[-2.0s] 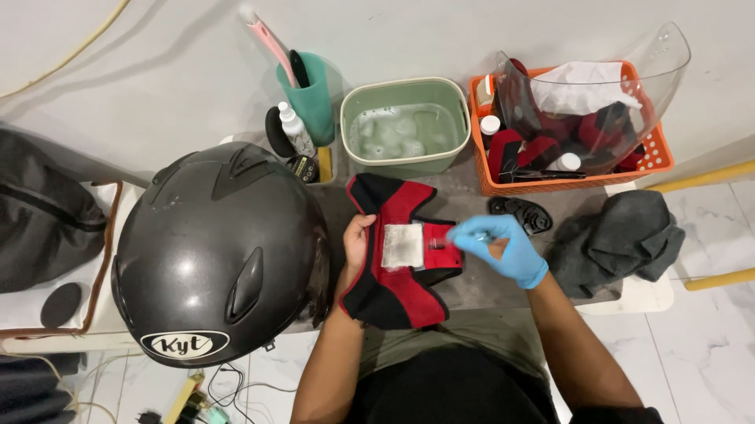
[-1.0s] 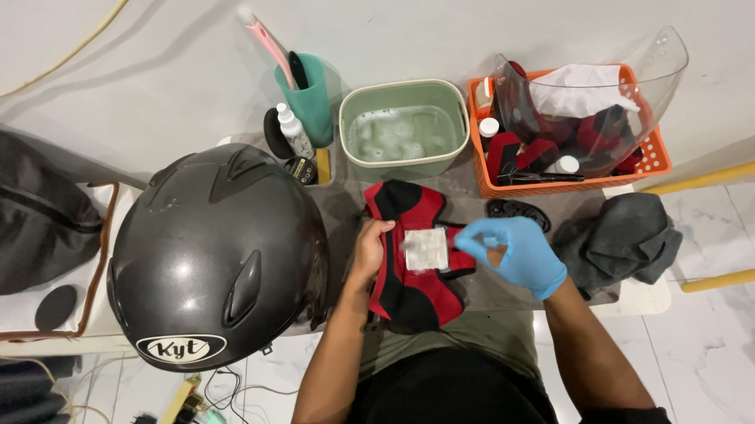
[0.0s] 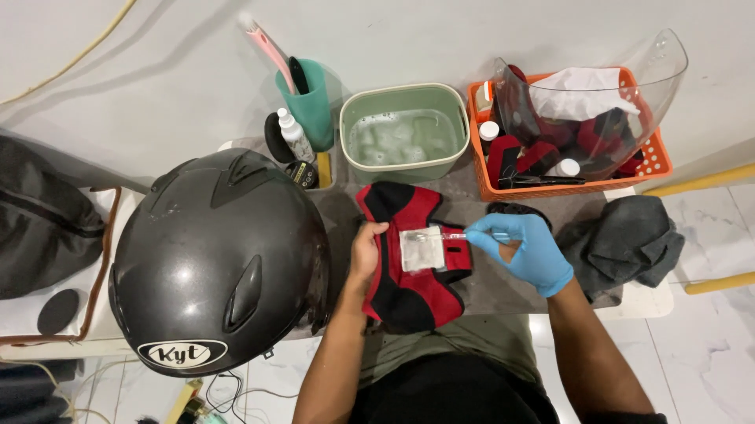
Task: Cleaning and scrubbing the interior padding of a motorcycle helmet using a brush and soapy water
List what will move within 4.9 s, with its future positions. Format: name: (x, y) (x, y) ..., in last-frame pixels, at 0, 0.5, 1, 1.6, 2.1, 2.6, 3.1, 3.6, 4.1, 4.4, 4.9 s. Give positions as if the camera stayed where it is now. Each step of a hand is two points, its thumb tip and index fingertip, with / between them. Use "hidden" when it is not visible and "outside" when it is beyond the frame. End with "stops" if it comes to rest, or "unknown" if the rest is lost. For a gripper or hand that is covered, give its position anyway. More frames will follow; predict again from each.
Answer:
red and black helmet liner: (414, 256) (406, 256) (402, 255) (403, 256) (413, 256) (407, 227) (418, 265) (421, 263) (418, 262) (402, 264) (403, 267)
dark gray cloth: (624, 245) (624, 245) (624, 245) (624, 245) (610, 255) (527, 249) (508, 240) (520, 244) (522, 250) (652, 229) (617, 246)
left hand: (382, 227)/(386, 227) (365, 227)/(373, 222) (366, 226)/(373, 222) (376, 227)/(383, 216) (389, 230)/(391, 221) (408, 239)/(408, 243) (395, 247)/(396, 251) (405, 234)/(406, 247) (394, 238)/(397, 230) (364, 255)/(363, 231) (357, 259)/(354, 235)
right hand: (463, 240)/(463, 245) (467, 246)/(467, 250) (467, 238)/(466, 246) (483, 234)/(485, 217) (650, 254)/(655, 250) (444, 286)/(435, 274) (480, 256)/(486, 235) (499, 276)/(478, 264) (539, 264)/(530, 241) (744, 218)/(745, 217) (481, 249)/(480, 230)

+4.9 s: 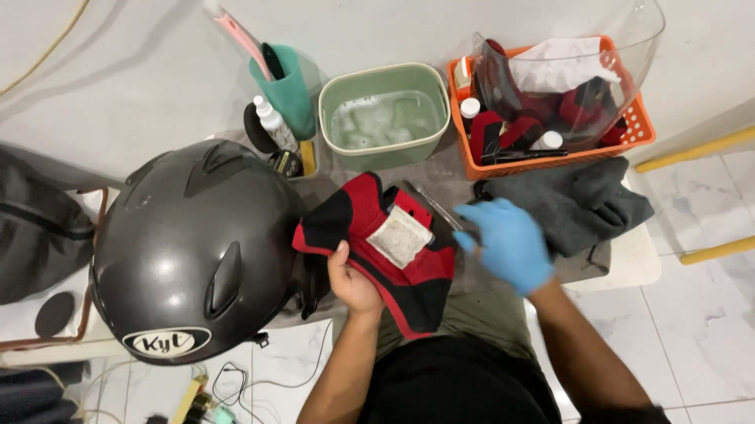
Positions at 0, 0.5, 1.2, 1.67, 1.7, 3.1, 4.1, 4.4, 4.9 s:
red and black helmet liner: (387, 249) (388, 211) (397, 223) (395, 218) (394, 216) (404, 211) (386, 203) stops
clear toothbrush: (438, 210) (420, 164) (402, 117) (425, 124) (426, 120) (426, 104) (437, 197) (425, 226) (422, 229)
left hand: (340, 243)/(337, 220) (332, 211)/(326, 191) (377, 226)/(364, 211) (361, 227)/(366, 221) (359, 230)/(362, 221) (391, 255)/(381, 242) (367, 223)/(375, 205) (360, 228)/(378, 210) (354, 223)/(377, 206)
right hand: (464, 226)/(462, 207) (468, 229)/(464, 215) (420, 110)/(421, 116) (438, 125)/(446, 128) (441, 123)/(448, 125) (441, 114)/(460, 130) (459, 213)/(445, 202) (443, 240)/(436, 228) (439, 251)/(433, 237)

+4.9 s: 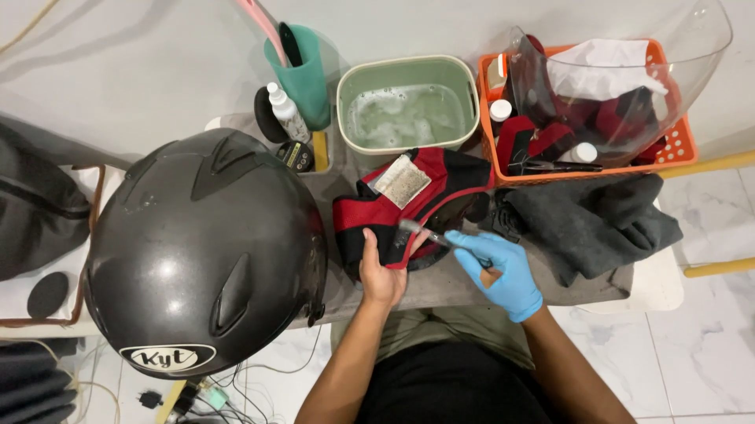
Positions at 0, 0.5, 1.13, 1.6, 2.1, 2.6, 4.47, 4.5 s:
red and black helmet liner: (405, 204) (406, 205) (406, 206) (406, 206) (403, 209) (375, 218) (404, 208) (404, 208)
clear toothbrush: (440, 240) (428, 253) (435, 241) (445, 228) (461, 231) hidden (462, 245) (462, 245)
small white spray bottle: (288, 113) (288, 113) (288, 113) (288, 113) (288, 113) (288, 113) (482, 320) (479, 317)
right hand: (454, 261)/(449, 247) (447, 261)/(439, 245) (447, 262)/(439, 246) (460, 246)/(454, 229) (478, 245)/(478, 233) (358, 188)/(359, 159) (480, 305)/(469, 304) (480, 288)/(465, 300)

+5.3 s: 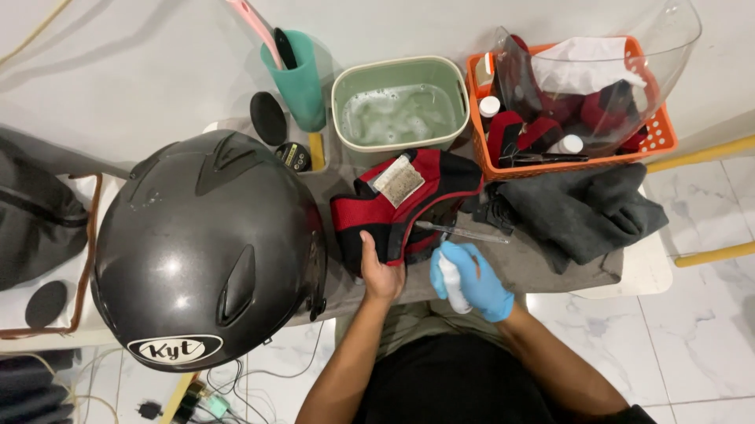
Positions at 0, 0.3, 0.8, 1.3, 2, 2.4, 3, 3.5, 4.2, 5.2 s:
red and black helmet liner: (401, 205) (402, 204) (404, 204) (402, 205) (399, 206) (380, 214) (394, 208) (400, 205) stops
clear toothbrush: (461, 232) (461, 232) (461, 232) (461, 232) (461, 232) (461, 232) (461, 232) (454, 236) (428, 104) (456, 160)
small white spray bottle: (453, 283) (451, 286) (460, 285) (490, 264) (482, 208) (262, 96) (283, 112) stops
right hand: (437, 242)/(438, 279) (424, 247)/(432, 292) (441, 242)/(445, 289) (483, 219)/(472, 263) (454, 185)/(450, 191) (253, 106)/(254, 86) (388, 144)/(392, 120) (470, 241)/(470, 236) (444, 103)/(447, 108) (477, 178)/(460, 161)

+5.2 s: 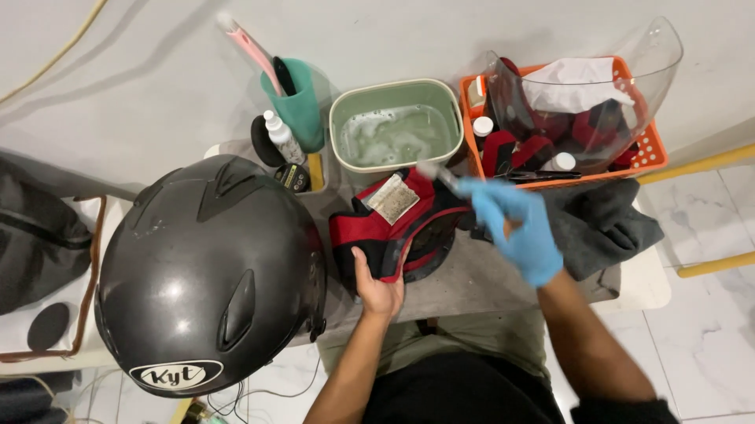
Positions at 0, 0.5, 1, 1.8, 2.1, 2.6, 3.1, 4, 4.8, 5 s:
clear toothbrush: (451, 183) (425, 253) (415, 272) (421, 253) (412, 276) (426, 247) (439, 243) (427, 260) (452, 120) (450, 122)
left hand: (353, 243)/(377, 221) (347, 240)/(374, 221) (349, 240)/(376, 220) (348, 238)/(377, 220) (349, 239)/(377, 220) (348, 241)/(374, 221) (344, 242)/(373, 223) (345, 246)/(374, 223) (343, 256)/(373, 234) (346, 263)/(378, 233)
right hand: (472, 197)/(456, 182) (436, 270)/(429, 259) (432, 273)/(424, 262) (434, 266)/(424, 253) (430, 275)/(419, 262) (437, 266)/(427, 253) (445, 262)/(437, 249) (438, 276)/(432, 264) (459, 126)/(458, 122) (430, 121)/(429, 133)

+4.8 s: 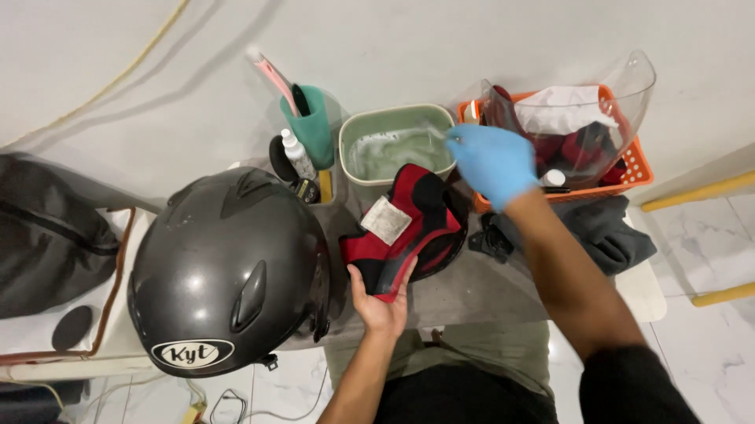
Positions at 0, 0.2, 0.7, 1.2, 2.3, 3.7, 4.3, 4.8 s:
red and black helmet liner: (403, 232) (407, 231) (410, 232) (408, 228) (409, 229) (414, 227) (415, 220) (415, 215)
clear toothbrush: (446, 137) (445, 139) (442, 144) (448, 236) (428, 268) (432, 255) (414, 286) (419, 272)
left hand: (347, 262)/(376, 243) (350, 268)/(381, 243) (390, 279)/(405, 260) (391, 273)/(389, 244) (385, 276)/(390, 255) (371, 262)/(382, 238) (368, 251)/(383, 231) (368, 244)/(384, 220)
right hand: (456, 145)/(455, 141) (432, 142)/(432, 154) (448, 144)/(442, 147) (456, 258)/(448, 244) (447, 268)/(438, 254) (444, 277)/(434, 264) (439, 290)/(430, 276) (442, 286)/(432, 272)

